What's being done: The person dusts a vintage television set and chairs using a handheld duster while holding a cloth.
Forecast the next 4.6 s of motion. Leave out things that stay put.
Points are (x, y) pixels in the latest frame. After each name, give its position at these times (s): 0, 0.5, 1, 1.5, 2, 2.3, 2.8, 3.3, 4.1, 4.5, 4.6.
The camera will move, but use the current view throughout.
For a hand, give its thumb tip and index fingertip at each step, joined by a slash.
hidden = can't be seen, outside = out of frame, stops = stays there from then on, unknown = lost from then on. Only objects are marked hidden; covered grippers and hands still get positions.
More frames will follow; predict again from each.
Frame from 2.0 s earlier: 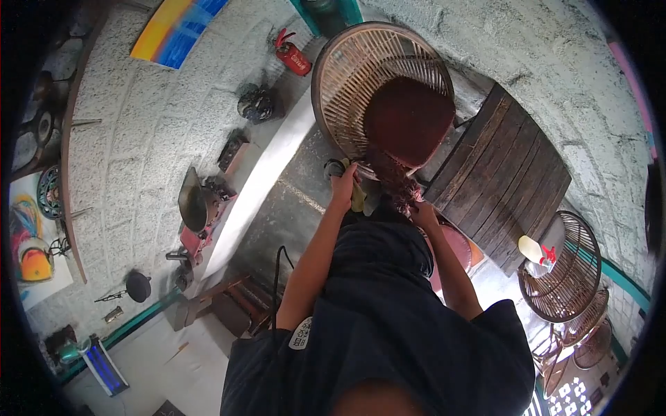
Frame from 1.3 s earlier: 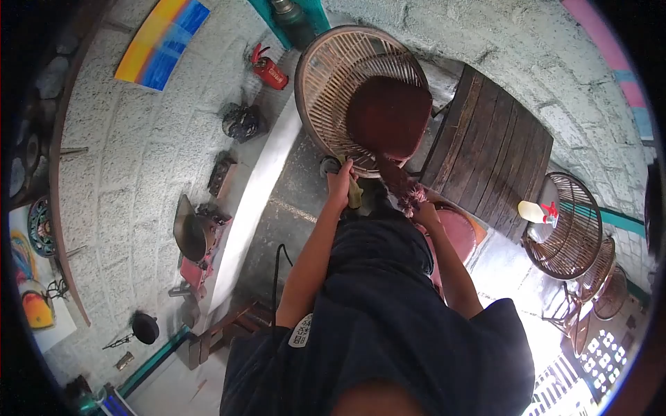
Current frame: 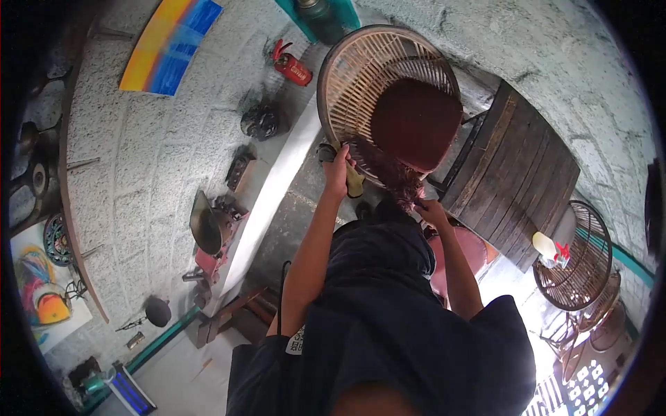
maroon feather duster: (390, 172) (400, 166) (404, 169) (412, 195) (407, 207) (409, 211) (415, 207) (416, 203) (406, 193) (414, 199) (407, 196)
yellow-green cloth bunched with a black tool: (352, 178) (359, 167) (367, 168) (364, 202) (358, 225) (358, 223) (377, 205) (378, 190) (364, 174) stops
left hand: (347, 145)/(346, 150) (357, 137)/(355, 142) (364, 137)/(361, 142) (369, 173)/(366, 179) (364, 194)/(361, 199) (361, 194)/(358, 199) (378, 173)/(377, 181) (382, 159)/(381, 168) (368, 144)/(366, 150) stops
right hand: (414, 207)/(416, 200) (411, 187)/(415, 188) (412, 193)/(418, 190) (416, 222)/(420, 220) (414, 239)/(419, 237) (414, 246)/(422, 242) (426, 236)/(432, 231) (428, 233)/(434, 232) (418, 228)/(421, 227) stops

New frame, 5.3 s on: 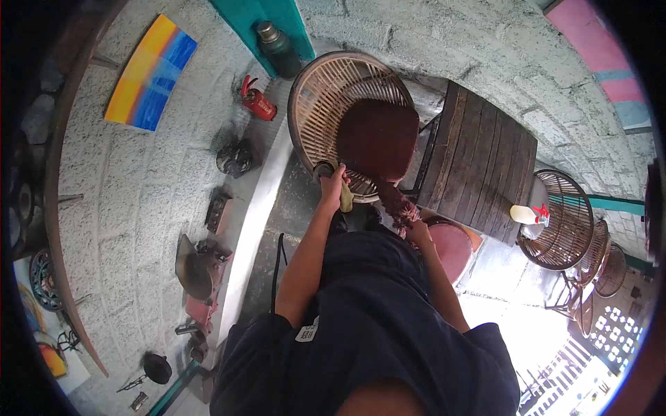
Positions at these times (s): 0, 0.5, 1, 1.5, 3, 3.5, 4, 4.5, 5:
maroon feather duster: (396, 204) (399, 208) (392, 211) (381, 208) (345, 194) (336, 176) (339, 175) (341, 178) (344, 181)
yellow-green cloth bunched with a black tool: (344, 192) (350, 204) (354, 204) (349, 196) (312, 172) (300, 155) (311, 155) (315, 147) (319, 139)
left hand: (343, 165)/(342, 170) (347, 176)/(346, 181) (353, 175)/(351, 180) (349, 167)/(347, 172) (317, 142)/(317, 150) (300, 127)/(299, 135) (311, 136)/(310, 139) (316, 131)/(316, 134) (319, 122)/(321, 123)
right hand: (404, 228)/(411, 227) (411, 231)/(414, 230) (409, 236)/(412, 233) (401, 235)/(404, 233) (356, 220)/(357, 226) (346, 211)/(347, 217) (349, 210)/(350, 215) (351, 208)/(351, 214) (354, 212)/(357, 215)

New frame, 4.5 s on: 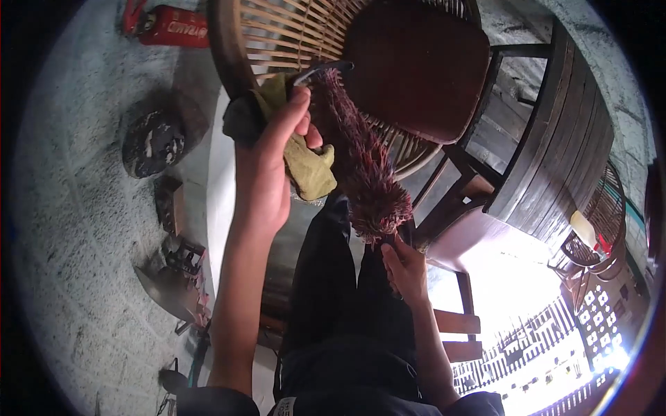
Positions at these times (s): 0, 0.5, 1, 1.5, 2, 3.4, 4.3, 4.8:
maroon feather duster: (364, 166) (368, 164) (360, 153) (357, 148) (349, 129) (330, 113) (353, 106) (370, 101)
yellow-green cloth bunched with a black tool: (302, 156) (316, 120) (340, 2) (323, 21) (289, 43) (238, 43) (306, 41) (348, 48)
left hand: (302, 96)/(302, 101) (312, 60)/(317, 59) outside outside outside outside outside outside/(372, 1)
right hand: (388, 245)/(385, 249) (391, 246)/(392, 238) (387, 237)/(391, 224) (386, 235)/(390, 224) (377, 228)/(379, 215) (346, 220)/(359, 196) (358, 198)/(366, 187) (372, 162)/(368, 161)

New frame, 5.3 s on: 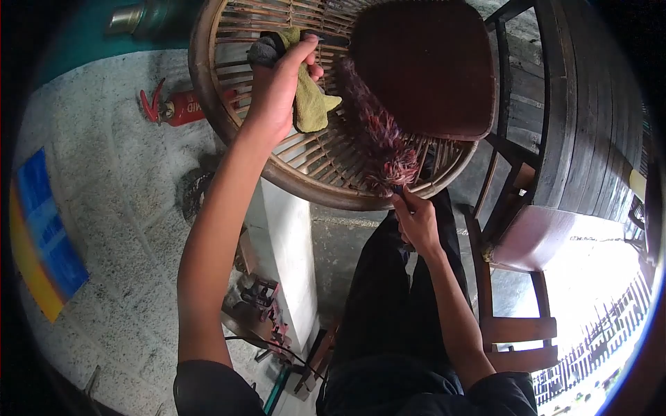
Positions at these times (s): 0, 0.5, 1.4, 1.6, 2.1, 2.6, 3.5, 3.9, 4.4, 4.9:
maroon feather duster: (378, 127) (381, 128) (390, 134) (392, 130) (361, 172) (387, 255) (426, 306) (426, 313) (455, 278) (502, 242)
yellow-green cloth bunched with a black tool: (308, 96) (321, 96) (302, 134) (322, 135) (280, 174) outside outside outside outside (447, 346)
left hand: (317, 39)/(311, 50) (334, 44)/(331, 50) (293, 81)/(294, 83) (315, 82)/(316, 86) (263, 73)/(263, 84) unknown
right hand: (396, 198)/(397, 195) (399, 188)/(404, 177) (411, 193)/(414, 186) (422, 197)/(425, 186) (412, 257)/(416, 235) (426, 316)/(435, 281) (447, 333)/(450, 326) (447, 337)/(451, 330) (472, 310)/(478, 300) (515, 287)/(518, 274)

